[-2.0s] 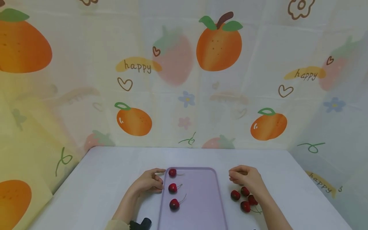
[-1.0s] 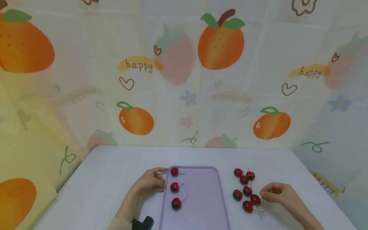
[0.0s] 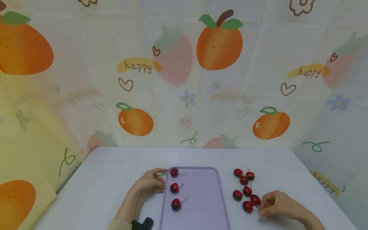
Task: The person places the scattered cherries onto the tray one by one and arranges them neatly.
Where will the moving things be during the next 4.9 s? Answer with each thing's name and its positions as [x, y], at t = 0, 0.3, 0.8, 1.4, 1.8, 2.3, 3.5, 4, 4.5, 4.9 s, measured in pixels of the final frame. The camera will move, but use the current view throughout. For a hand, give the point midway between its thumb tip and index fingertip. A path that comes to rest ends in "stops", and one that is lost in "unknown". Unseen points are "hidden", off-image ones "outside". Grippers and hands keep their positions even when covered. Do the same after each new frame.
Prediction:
red cherry with stem: [255, 200] [255, 199] [254, 200] [255, 200] [254, 199] [254, 198] [254, 186] [251, 179] [239, 183] [229, 186]
right hand: [256, 209] [256, 209] [254, 212] [255, 212] [255, 213] [257, 212] [256, 199] [252, 191] [241, 193] [233, 194]

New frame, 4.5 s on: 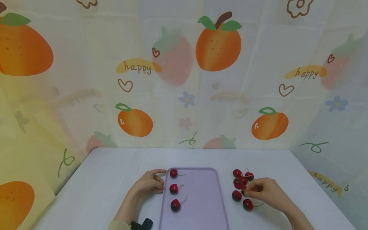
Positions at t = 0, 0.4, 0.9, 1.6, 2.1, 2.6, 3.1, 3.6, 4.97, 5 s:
red cherry with stem: [238, 183] [228, 186] [216, 193] [198, 197] [188, 203] [182, 209] [177, 215] [175, 219] stops
right hand: [241, 193] [232, 195] [223, 199] [207, 201] [197, 205] [191, 211] [187, 214] [184, 218] [194, 194] [194, 193]

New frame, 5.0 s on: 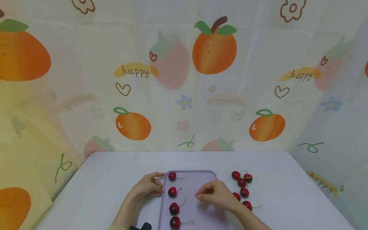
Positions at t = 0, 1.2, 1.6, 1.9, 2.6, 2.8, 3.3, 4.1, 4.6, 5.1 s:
red cherry with stem: [247, 206] [247, 206] [247, 206] [247, 206] [247, 206] [247, 206] [246, 206] [245, 207] [243, 204] [240, 206]
right hand: [193, 196] [245, 184] [256, 194] [257, 198] [254, 202] [254, 203] [254, 202] [254, 202] [252, 200] [249, 200]

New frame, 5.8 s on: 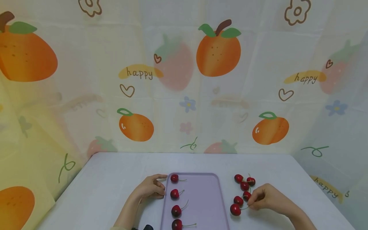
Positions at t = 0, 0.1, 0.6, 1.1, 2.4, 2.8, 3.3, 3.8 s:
red cherry with stem: [235, 210] [233, 209] [223, 213] [210, 220] hidden hidden hidden hidden
right hand: [244, 204] [242, 204] [232, 206] [221, 213] outside outside outside [191, 229]

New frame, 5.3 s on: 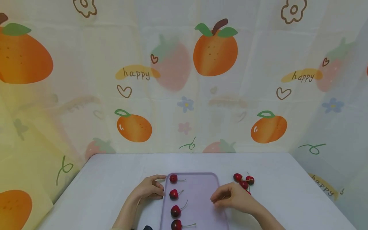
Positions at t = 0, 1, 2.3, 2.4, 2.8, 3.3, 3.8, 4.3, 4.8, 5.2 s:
red cherry with stem: [250, 180] [250, 180] [250, 180] [250, 180] [250, 180] [249, 179] [251, 176] [250, 170] [238, 165] [227, 169]
right hand: [209, 201] [237, 185] [249, 168] [248, 168] [246, 172] [244, 175] [246, 171] [245, 165] [234, 161] [223, 164]

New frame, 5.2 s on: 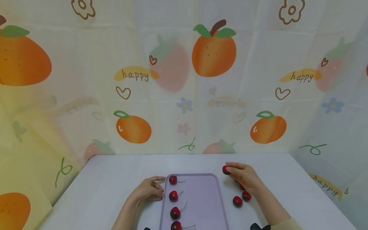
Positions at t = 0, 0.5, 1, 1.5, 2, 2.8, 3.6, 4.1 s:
red cherry with stem: [227, 170] [218, 175] [214, 180] [213, 181] [211, 182] [202, 181] stops
right hand: [223, 165] [213, 169] [210, 171] [207, 173] [205, 174] [197, 177] stops

